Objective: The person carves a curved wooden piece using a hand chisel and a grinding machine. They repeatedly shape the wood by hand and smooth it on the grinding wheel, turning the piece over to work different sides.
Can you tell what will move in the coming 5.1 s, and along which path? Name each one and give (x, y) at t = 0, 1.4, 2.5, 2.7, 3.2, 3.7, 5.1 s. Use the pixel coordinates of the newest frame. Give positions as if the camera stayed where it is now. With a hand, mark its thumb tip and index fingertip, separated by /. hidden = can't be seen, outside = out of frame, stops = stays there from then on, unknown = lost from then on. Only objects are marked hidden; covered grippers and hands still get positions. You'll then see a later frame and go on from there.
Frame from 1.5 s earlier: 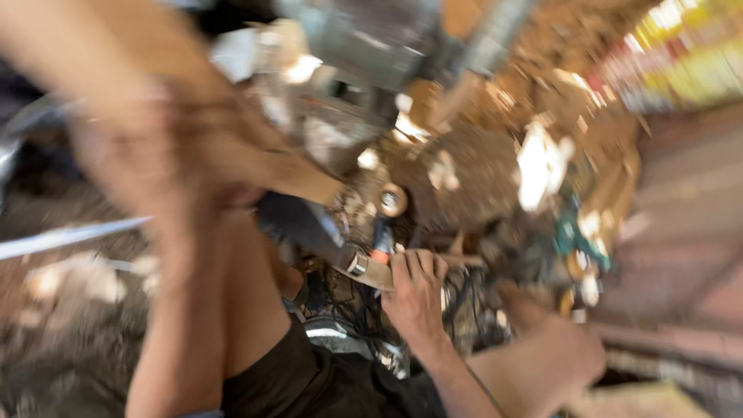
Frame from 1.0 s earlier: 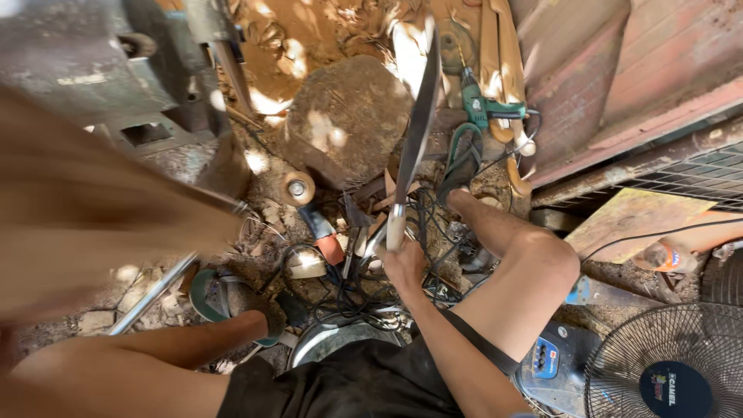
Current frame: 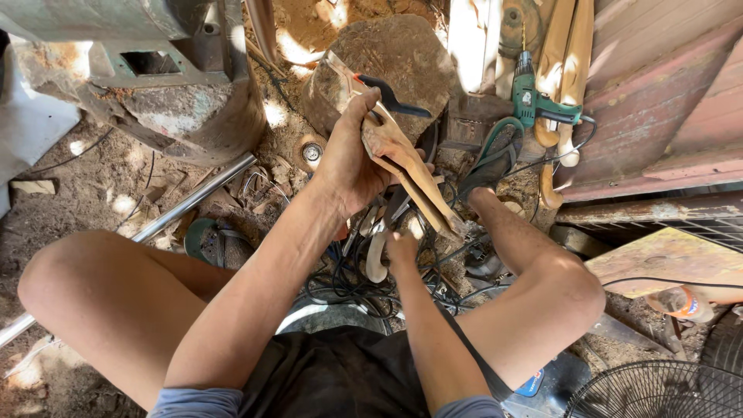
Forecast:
grooved wooden sheath half: (383, 157) (367, 151) (416, 153) (404, 153) (417, 183) (398, 172) (319, 193)
plain curved wooden sheath half: (397, 145) (358, 130) (337, 104) stops
machete with pale handle: (399, 203) (411, 180) stops
black spring clamp with orange tips: (389, 98) (399, 126) hidden hidden hidden hidden hidden
left hand: (374, 96)/(394, 118) (364, 169)/(348, 140) (408, 212)/(407, 186) (391, 243)/(376, 200) (205, 101)/(206, 130) (174, 70)/(157, 87) (307, 229)/(321, 212)
right hand: (386, 232)/(394, 230) (374, 111)/(374, 110) (425, 79)/(380, 99) (445, 80)/(377, 79) (401, 97)/(351, 100) (397, 97)/(347, 75) (313, 79)/(305, 55)

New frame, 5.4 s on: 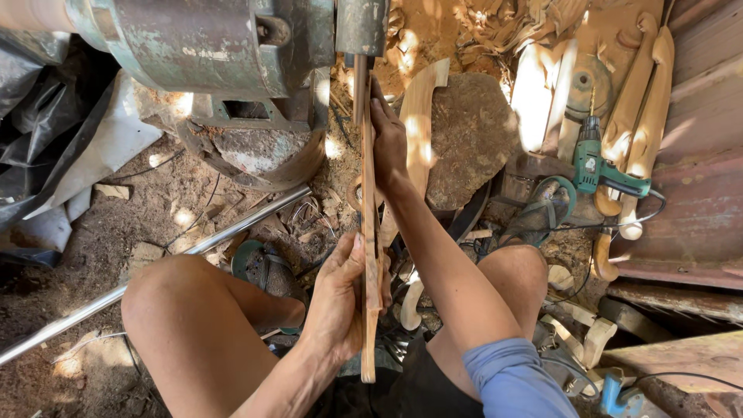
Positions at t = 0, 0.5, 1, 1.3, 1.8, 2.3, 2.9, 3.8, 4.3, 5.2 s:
grooved wooden sheath half: (369, 209) (365, 175) (361, 188) (357, 204) (357, 234) (359, 201) (372, 160) (359, 201) (427, 241) (424, 240)
left hand: (360, 239)/(374, 232) (355, 197)/(366, 183) (355, 220)/(363, 214) (351, 243)/(361, 238) (350, 278)/(362, 265) (349, 234)/(362, 230) (361, 162)/(374, 157) (354, 246)/(363, 228) (402, 287)/(421, 275) (395, 277)/(420, 259)
right hand: (378, 102)/(373, 79) (377, 71)/(357, 67) (371, 83)/(362, 70) (368, 101)/(365, 77) (368, 129)/(366, 103) (368, 96)/(364, 75) (374, 68)/(368, 76) (369, 105)/(364, 85) (436, 138)/(417, 116) (424, 137)/(406, 114)

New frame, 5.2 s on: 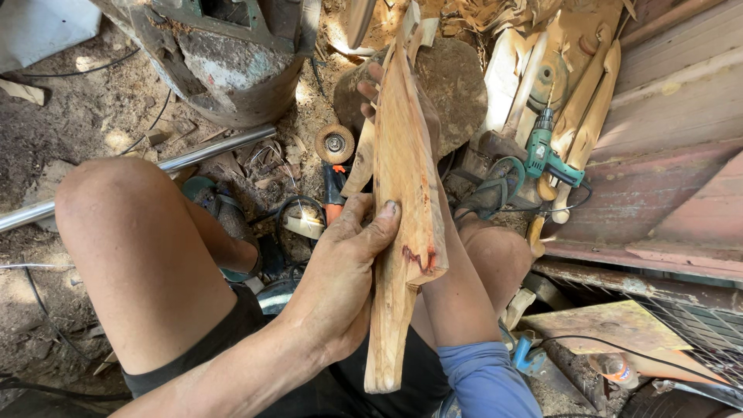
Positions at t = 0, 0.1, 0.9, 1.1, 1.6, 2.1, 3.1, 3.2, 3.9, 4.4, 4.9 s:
grooved wooden sheath half: (405, 186) (405, 185) (353, 168) (344, 170) (340, 170) (405, 191) (434, 118) (429, 110) (381, 85) (354, 63) (354, 80)
left hand: (390, 202)/(409, 194) (387, 203)/(400, 187) (353, 152)/(355, 150) (343, 136)/(346, 137) (338, 144)/(344, 147) (383, 211)/(372, 172) (421, 185)/(429, 179) (417, 183)/(422, 173) (367, 148)/(382, 141) (342, 98)/(357, 90) (332, 58)/(363, 55)
right hand: (413, 88)/(397, 62) (413, 88)/(396, 63) (379, 53)/(379, 24) (367, 42)/(368, 11) (360, 50)/(361, 22) (455, 123)/(442, 100) (463, 81)/(419, 77) (455, 75)/(412, 74) (402, 26)/(368, 33) outside/(351, 7) outside

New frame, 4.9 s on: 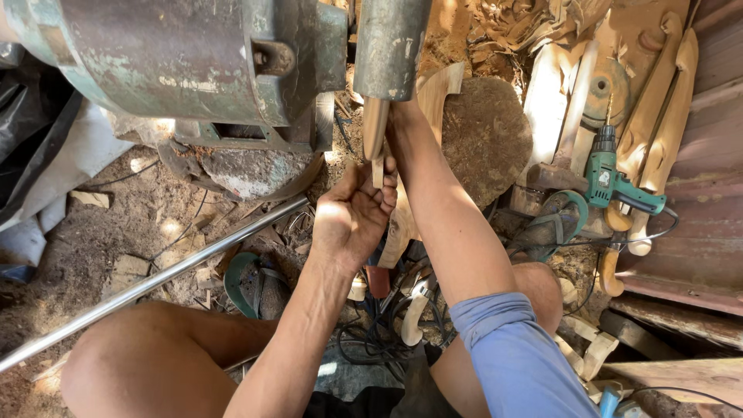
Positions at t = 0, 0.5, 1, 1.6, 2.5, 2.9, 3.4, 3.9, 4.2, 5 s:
grooved wooden sheath half: (378, 163) (378, 138) (377, 145) (406, 143) (369, 142) (368, 152) (376, 200) (370, 258) (371, 278) (454, 330)
left hand: (349, 166)/(381, 156) (319, 157)/(374, 143) (320, 158)/(373, 143) (400, 222)/(405, 215) (385, 184)/(372, 176) (385, 228)/(380, 219) (392, 311)/(390, 308) (389, 380)/(386, 375) (387, 410)/(384, 404) (287, 276)/(274, 281)
right hand: (390, 40)/(369, 46) (379, 27)/(359, 35) (371, 33)/(353, 39) (412, 63)/(388, 72) (386, 41)/(364, 53) (380, 76)/(366, 103) (390, 138)/(384, 114) (384, 207)/(376, 175) (387, 234)/(376, 204) (519, 280)/(451, 247)

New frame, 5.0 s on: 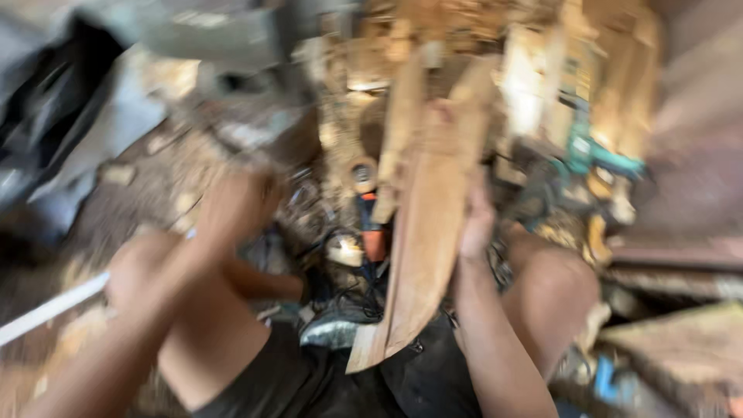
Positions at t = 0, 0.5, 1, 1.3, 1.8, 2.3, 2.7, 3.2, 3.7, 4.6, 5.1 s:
grooved wooden sheath half: (427, 221) (432, 205) (428, 204) (444, 204) (369, 183) (368, 165) (499, 203) (487, 226) (530, 186) (441, 148) (413, 173)
plain curved wooden sheath half: (398, 128) (398, 128) (398, 128) (398, 128) (418, 123) (435, 121) (407, 124) (407, 124) (409, 137) (471, 134) (440, 160)
left hand: (285, 185)/(274, 193) (272, 54)/(245, 83) (245, 64)/(244, 84) (270, 101)/(260, 96) (363, 196)/(360, 175) (342, 180)/(341, 171) (448, 204)/(451, 187) (478, 195)/(498, 181) (402, 136)/(417, 137) (425, 154)/(465, 151) (434, 152)/(433, 136)
right hand: (482, 165)/(425, 147) (487, 161)/(433, 143) (479, 157)/(418, 143) (492, 163)/(439, 144) (409, 169)/(422, 182) (426, 148)/(404, 159) (548, 212)/(511, 180) (508, 245)/(484, 232) (561, 206)/(506, 191) (435, 191)/(469, 156) (431, 238)/(464, 201)

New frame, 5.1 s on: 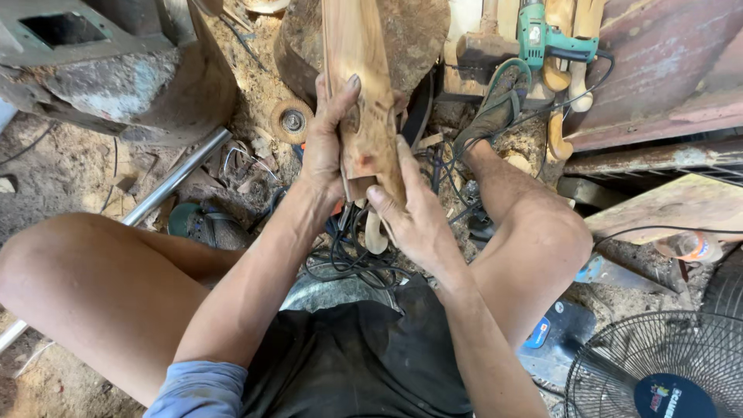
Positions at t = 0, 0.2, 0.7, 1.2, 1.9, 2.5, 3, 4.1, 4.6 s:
grooved wooden sheath half: (339, 116) (345, 105) (338, 113) (340, 112) (343, 110) (345, 111) (281, 131) (342, 134) (371, 145)
plain curved wooden sheath half: (363, 93) (368, 94) (353, 107) (355, 108) (360, 108) (361, 109) (307, 117) (344, 114) (375, 130)
left hand: (357, 84)/(354, 64) (364, 78)/(359, 58) (351, 83)/(340, 71) (354, 88)/(340, 69) (363, 89)/(343, 71) (363, 93)/(346, 74) (319, 124)/(298, 75) (305, 190)/(324, 152) (330, 195)/(345, 148)
right hand: (375, 190)/(405, 138) (379, 207)/(413, 147) (401, 214)/(409, 171) (398, 199)/(409, 161) (396, 209)/(409, 170) (400, 210)/(411, 173) (416, 145)/(413, 141) (430, 148)/(417, 113) (434, 151)/(446, 138)

